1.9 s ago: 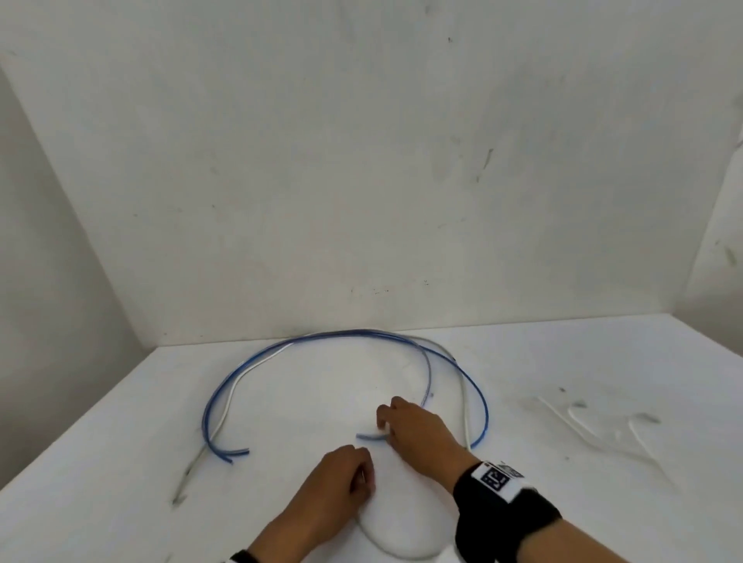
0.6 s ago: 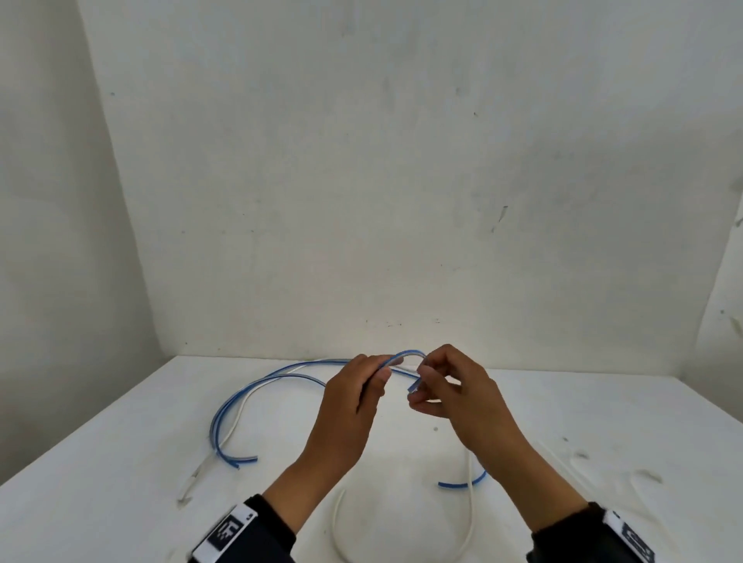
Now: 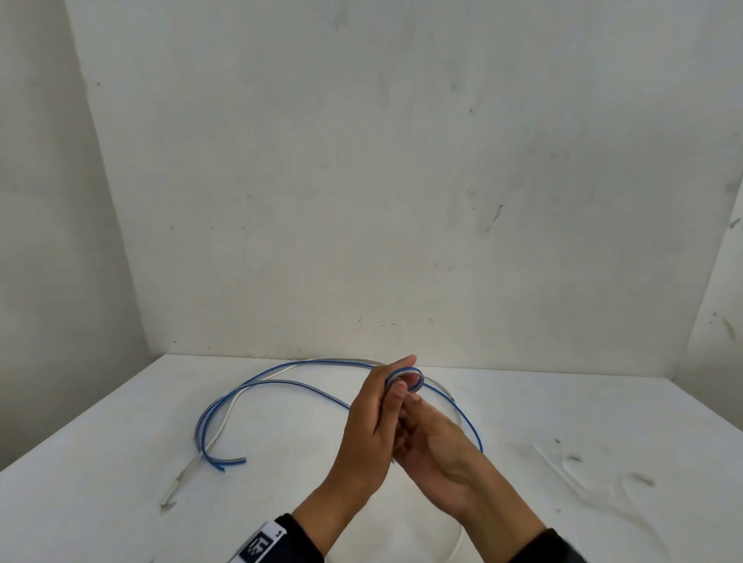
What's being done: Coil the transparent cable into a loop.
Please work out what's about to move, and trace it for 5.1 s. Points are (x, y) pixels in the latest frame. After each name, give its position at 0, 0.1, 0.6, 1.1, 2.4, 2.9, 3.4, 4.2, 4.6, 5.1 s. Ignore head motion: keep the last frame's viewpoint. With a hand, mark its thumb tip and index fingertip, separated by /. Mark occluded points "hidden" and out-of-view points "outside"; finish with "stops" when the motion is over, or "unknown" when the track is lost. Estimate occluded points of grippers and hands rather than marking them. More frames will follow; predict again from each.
transparent cable with blue core: (346, 406) (345, 401) (343, 403) (347, 401) (410, 434) (414, 406) (424, 404) (418, 414) (419, 394) (396, 405)
left hand: (400, 380)/(418, 368) (393, 383)/(414, 379) (375, 384)/(405, 392) (400, 393)/(413, 417) (411, 403)/(404, 433) (409, 391)/(407, 418) (407, 387)/(421, 410) (406, 392)/(408, 422) (397, 397)/(417, 409) (384, 406)/(403, 402)
right hand: (393, 392)/(375, 391) (388, 394)/(372, 398) (379, 397)/(360, 398) (400, 406)/(396, 375) (415, 432)/(424, 434) (417, 409)/(424, 414) (433, 402)/(441, 405) (416, 418)/(418, 417) (430, 399)/(432, 400) (393, 425)/(395, 424)

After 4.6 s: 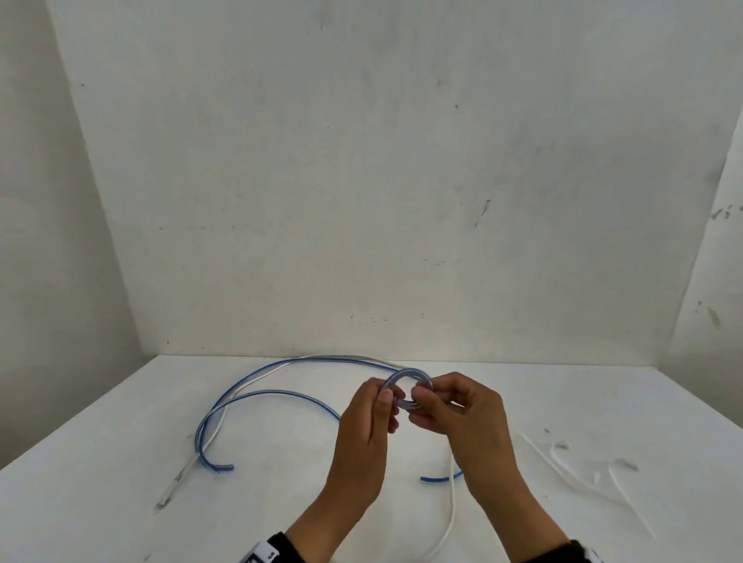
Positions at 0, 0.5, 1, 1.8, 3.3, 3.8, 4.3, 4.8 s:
transparent cable with blue core: (406, 388) (385, 399) (386, 401) (410, 441) (399, 436) (395, 403) (393, 408) (397, 401)
left hand: (385, 390)/(405, 402) (372, 400)/(391, 396) (376, 413)/(403, 403) (397, 428)/(418, 450) (396, 420)/(390, 444) (380, 402)/(392, 429) (383, 396)/(389, 419) (375, 390)/(390, 417)
right hand: (417, 392)/(418, 393) (381, 418)/(383, 417) (387, 418)/(384, 414) (404, 426)/(404, 429) (404, 440)/(404, 431) (404, 406)/(408, 402) (394, 417)/(396, 411) (406, 406)/(406, 404)

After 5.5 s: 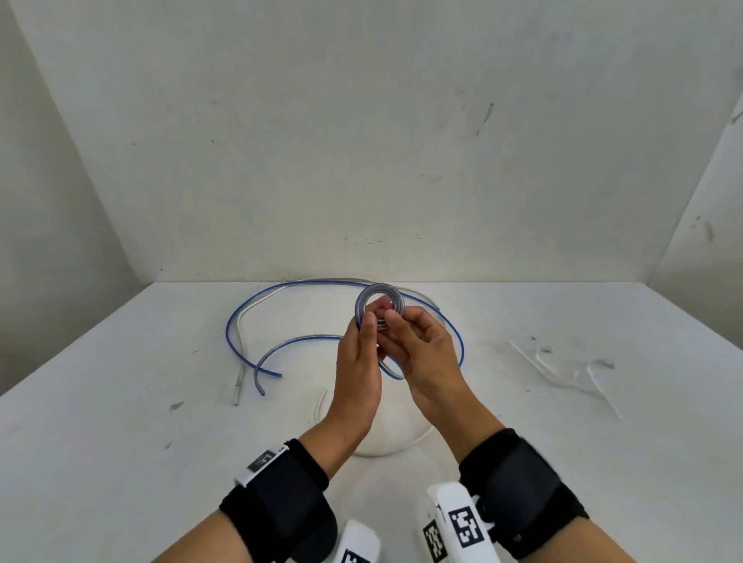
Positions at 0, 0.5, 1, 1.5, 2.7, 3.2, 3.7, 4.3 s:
transparent cable with blue core: (380, 306) (377, 316) (385, 332) (374, 311) (370, 325) (365, 322) (373, 354) (378, 336)
left hand: (367, 315)/(390, 300) (364, 312)/(392, 320) (374, 318)/(397, 341) (368, 328)/(394, 325) (352, 315)/(354, 356) (375, 327)/(365, 340) (374, 345)/(369, 367) (351, 329)/(375, 347)
right hand: (388, 313)/(386, 312) (386, 322)/(394, 336) (394, 325)/(397, 332) (384, 308)/(384, 315) (384, 323)/(384, 336) (379, 324)/(377, 332) (378, 344)/(374, 335) (384, 331)/(386, 336)

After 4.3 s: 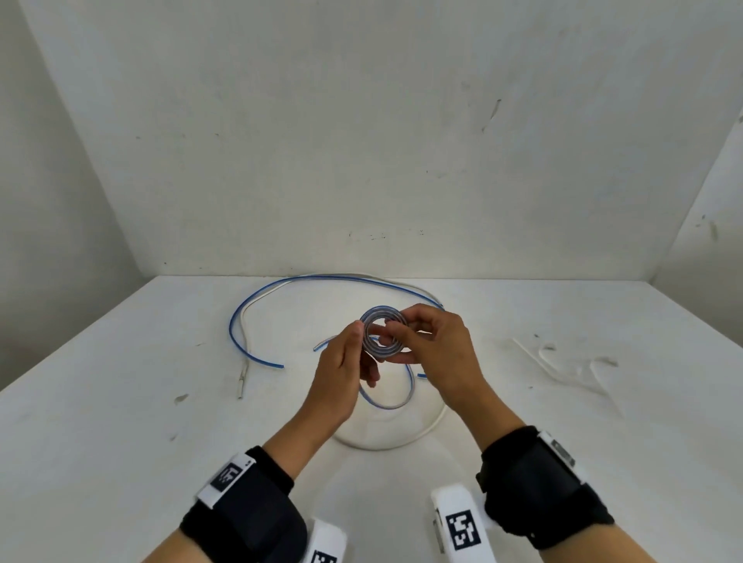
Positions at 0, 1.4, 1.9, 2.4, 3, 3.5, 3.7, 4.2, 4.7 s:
transparent cable with blue core: (383, 331) (381, 326) (392, 339) (380, 329) (353, 319) (370, 339) (382, 347) (387, 356) (390, 357)
left hand: (356, 324)/(380, 342) (368, 324)/(382, 335) (382, 322)/(388, 340) (368, 319)/(382, 329) (337, 311)/(355, 321) (355, 327)/(367, 349) (368, 332)/(376, 357) (383, 336)/(379, 362) (387, 318)/(400, 324)
right hand: (390, 325)/(391, 331) (392, 321)/(386, 326) (401, 337)/(401, 334) (392, 335)/(389, 336) (394, 351)/(386, 362) (399, 338)/(389, 346) (398, 333)/(389, 344) (394, 355)/(394, 359) (395, 358)/(404, 362)

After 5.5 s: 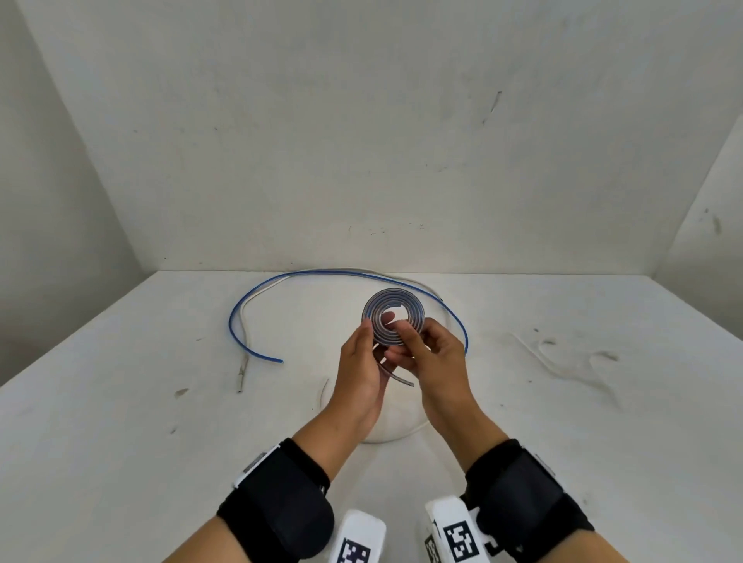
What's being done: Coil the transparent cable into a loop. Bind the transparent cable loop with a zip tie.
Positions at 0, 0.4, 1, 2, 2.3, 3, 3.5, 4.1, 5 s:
transparent cable with blue core: (394, 317) (388, 335) (384, 378) (396, 345) (401, 345) (387, 336) (407, 325) (399, 328) (421, 354)
white zip tie: (553, 371) (553, 371) (553, 371) (553, 371) (508, 357) (411, 327) (421, 344) (421, 314) (420, 326)
left hand: (367, 321)/(396, 313) (364, 326)/(386, 337) (379, 347)/(390, 364) (373, 333)/(390, 351) (380, 333)/(395, 349) (367, 324)/(385, 339) (393, 319)/(405, 339) (383, 314)/(399, 328) (415, 343)/(422, 341)
right hand: (400, 323)/(396, 335) (387, 343)/(385, 341) (387, 373)/(394, 375) (479, 333)/(486, 350) (543, 357)/(537, 361) (437, 332)/(428, 348) (411, 319)/(420, 325) (403, 323)/(395, 329) (423, 306)/(410, 312)

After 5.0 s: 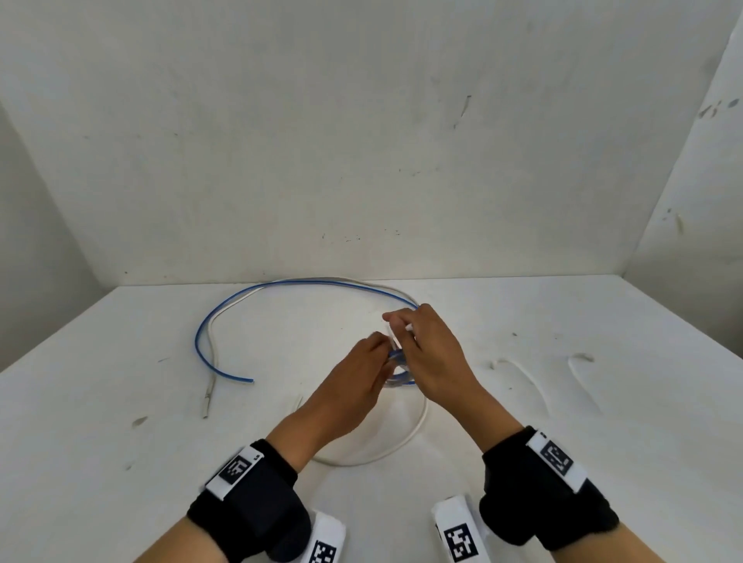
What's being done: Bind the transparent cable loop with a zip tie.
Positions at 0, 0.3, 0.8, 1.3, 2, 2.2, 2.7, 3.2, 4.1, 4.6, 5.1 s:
transparent cable with blue core: (398, 368) (399, 369) (400, 374) (393, 387) (393, 387) (389, 384) (376, 374) (369, 374) (370, 380) (340, 346) (355, 345)
white zip tie: (394, 341) (406, 334) (393, 345) (391, 346) (404, 362) (402, 362) (372, 352) (376, 342) (409, 345) (436, 335) (400, 379)
left hand: (391, 356)/(399, 354) (392, 359)/(390, 374) (395, 362)/(396, 372) (390, 358)/(396, 382) (387, 341)/(390, 381) (381, 337)/(399, 336) (362, 329)/(370, 355) (359, 328)/(372, 341) (360, 337)/(370, 345) (314, 306)/(320, 319) (332, 300)/(338, 313)
right hand: (398, 317)/(386, 323) (401, 316)/(396, 328) (387, 320)/(391, 331) (375, 326)/(383, 337) (382, 318)/(382, 326) (380, 317)/(381, 326) (371, 348)/(393, 336) (377, 356)/(382, 341) (418, 306)/(411, 297) (452, 311)/(439, 301) (367, 335)/(365, 353)

